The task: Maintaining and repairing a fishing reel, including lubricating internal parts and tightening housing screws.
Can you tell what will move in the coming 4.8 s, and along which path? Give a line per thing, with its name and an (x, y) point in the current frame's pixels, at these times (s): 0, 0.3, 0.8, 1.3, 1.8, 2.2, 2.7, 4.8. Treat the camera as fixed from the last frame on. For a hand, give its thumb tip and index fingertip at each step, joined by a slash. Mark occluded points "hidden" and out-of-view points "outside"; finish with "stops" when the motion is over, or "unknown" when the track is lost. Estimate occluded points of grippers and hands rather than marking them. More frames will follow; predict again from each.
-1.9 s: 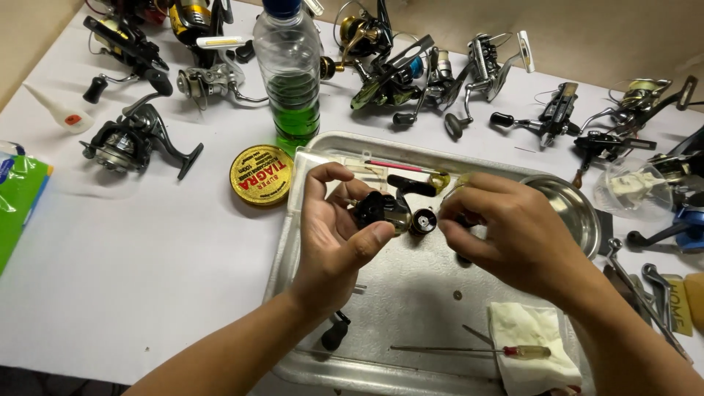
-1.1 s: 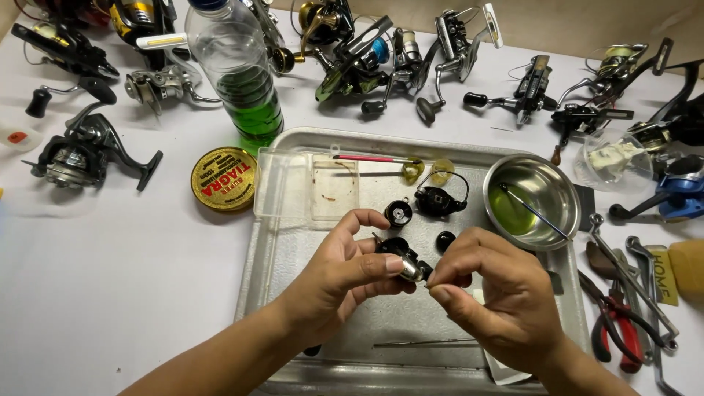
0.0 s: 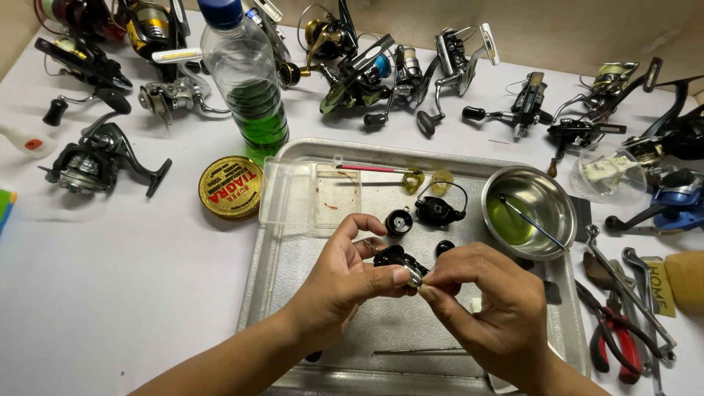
long red-handled screwdriver: (451, 351) (451, 351) (451, 351) (451, 351) (455, 349) (516, 356) (556, 339) (552, 340)
right hand: (423, 286)/(429, 285) (426, 293)/(427, 286) (425, 285)/(421, 276) (495, 284)/(487, 291) (493, 347)/(504, 343) (592, 380)/(572, 366) (649, 355)/(621, 372) (648, 368)/(635, 365)

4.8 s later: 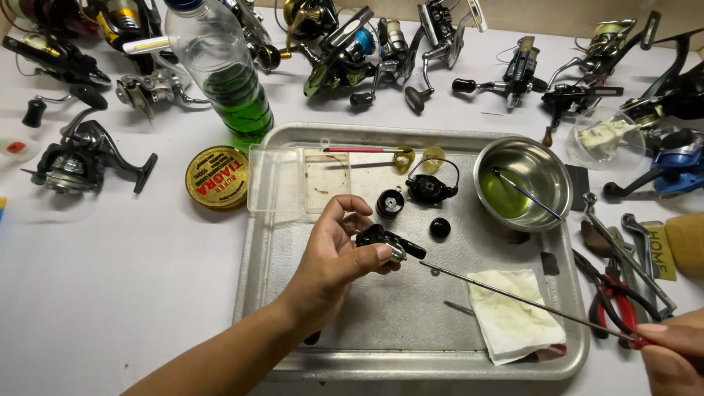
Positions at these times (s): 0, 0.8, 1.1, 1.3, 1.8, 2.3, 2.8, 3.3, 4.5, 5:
black fishing reel body: (382, 242) (382, 243) (382, 243) (382, 243) (380, 239) (381, 239) (392, 241) (398, 247) (401, 265) (404, 268)
long red-handled screwdriver: (553, 312) (538, 305) (538, 304) (536, 303) (529, 305) (519, 302) (525, 303) (528, 307) stops
left hand: (386, 252)/(369, 215) (388, 252)/(371, 214) (388, 253)/(370, 215) (387, 257)/(369, 213) (387, 253)/(361, 211) (387, 257)/(360, 212) (398, 270)/(363, 219) (403, 279)/(365, 226) (405, 300)/(355, 244) (411, 302)/(359, 243)
right hand: (650, 334)/(637, 332) (635, 329)/(622, 311) (635, 325)/(620, 311) (634, 318)/(618, 310) (613, 334)/(614, 314) (568, 337)/(568, 318) (590, 332)/(581, 310) (592, 326)/(584, 328) (583, 333)/(580, 327) (592, 331)/(577, 332)

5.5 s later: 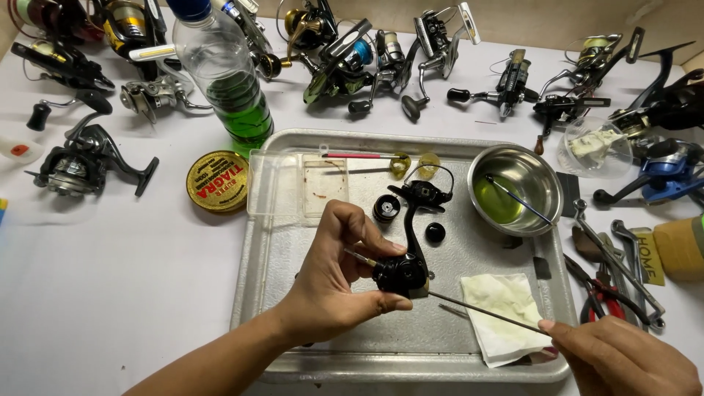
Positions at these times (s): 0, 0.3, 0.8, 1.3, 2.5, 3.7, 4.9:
black fishing reel body: (401, 272) (401, 272) (365, 222) (392, 257) (429, 271) (432, 276) (460, 255)
long red-handled screwdriver: (517, 323) (512, 326) (449, 305) (432, 321) stops
black reel crank handle: (307, 336) (307, 336) (307, 336) (307, 336) (307, 336) (359, 303) (450, 286)
left hand: (407, 304)/(361, 241) (407, 303)/(365, 242) (373, 253)/(318, 187) (391, 290)/(364, 192) (299, 231)/(297, 236) (362, 307)/(359, 290) (430, 291)/(424, 285)
right hand: (549, 346)/(539, 319) (550, 344)/(534, 330) (485, 318)/(469, 303) (475, 289)/(468, 246) (480, 225)/(469, 241) (500, 253)/(482, 259) (490, 308)/(483, 293)

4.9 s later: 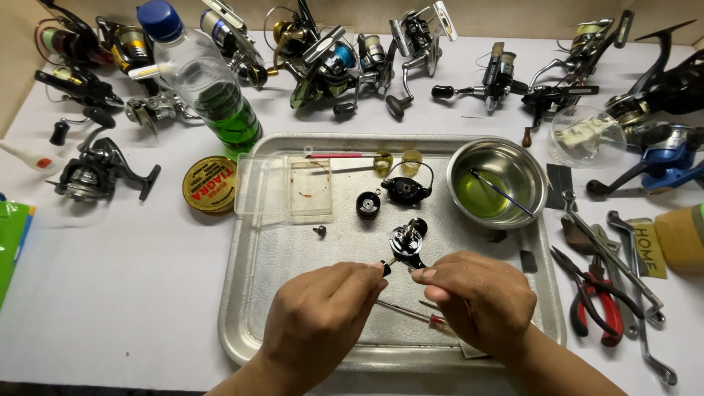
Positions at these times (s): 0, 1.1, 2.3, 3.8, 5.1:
black reel crank handle: (382, 270) (361, 268) (377, 258) (379, 263) (382, 267)
left hand: (382, 278)/(378, 273) (378, 281)/(369, 254) (372, 266)/(370, 261) (371, 261)/(371, 265) (386, 275)/(375, 272)
right hand: (431, 293)/(429, 279) (456, 263)/(446, 261) (454, 270)/(448, 262) (471, 255)/(459, 253) (430, 312)/(431, 292)

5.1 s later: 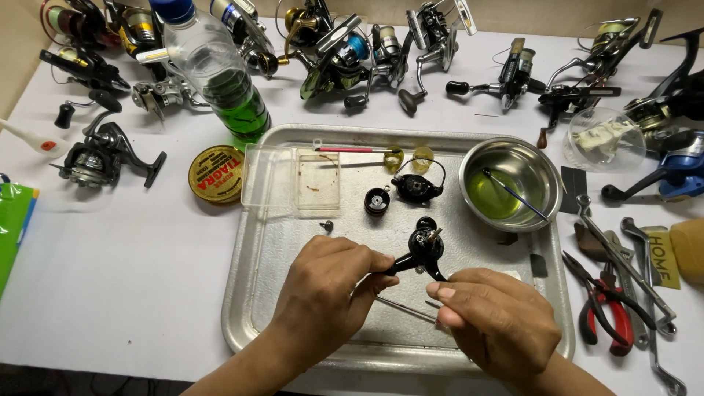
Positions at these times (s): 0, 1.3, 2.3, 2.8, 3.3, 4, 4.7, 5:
black fishing reel body: (426, 246) (341, 275) (284, 263) (369, 240) (379, 240) stops
black reel crank handle: (394, 266) (306, 281) (333, 276) (346, 273) (345, 275) (335, 274) (337, 244) (346, 242)
capped handle screw: (327, 225) (327, 225) (344, 231) (402, 250) stops
left hand: (395, 273)/(384, 270) (321, 286)/(335, 273) (272, 274)/(290, 259) (346, 246)/(365, 242) (356, 247)/(364, 255) (357, 250)/(366, 259) (347, 251)/(365, 242) (360, 254)/(362, 243)
right hand: (442, 315)/(444, 294) (327, 211)/(326, 168) (341, 242)/(341, 231) (398, 264)/(407, 246) (396, 263)/(406, 257) (385, 261)/(397, 258) (391, 266)/(405, 260) (386, 267)/(406, 260)

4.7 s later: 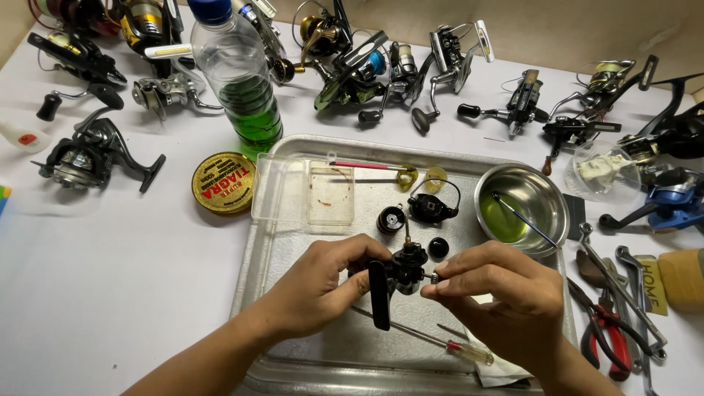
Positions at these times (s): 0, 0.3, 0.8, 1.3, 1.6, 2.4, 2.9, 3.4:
black fishing reel body: (404, 271) (403, 269) (401, 256) (405, 260) stops
capped handle screw: (432, 277) (430, 278) (421, 261) (423, 262) (423, 268) (423, 262) (424, 269) (425, 267)
left hand: (372, 275)/(390, 266) (385, 279)/(387, 267) (379, 269)/(382, 255) (381, 272)/(384, 257) stops
right hand: (423, 295)/(440, 290) (418, 296)/(441, 290) (425, 274)/(425, 258) (424, 274)/(424, 260) (430, 267)/(427, 272) (424, 270)/(427, 268) (427, 274)/(426, 273) (423, 277)/(427, 266)

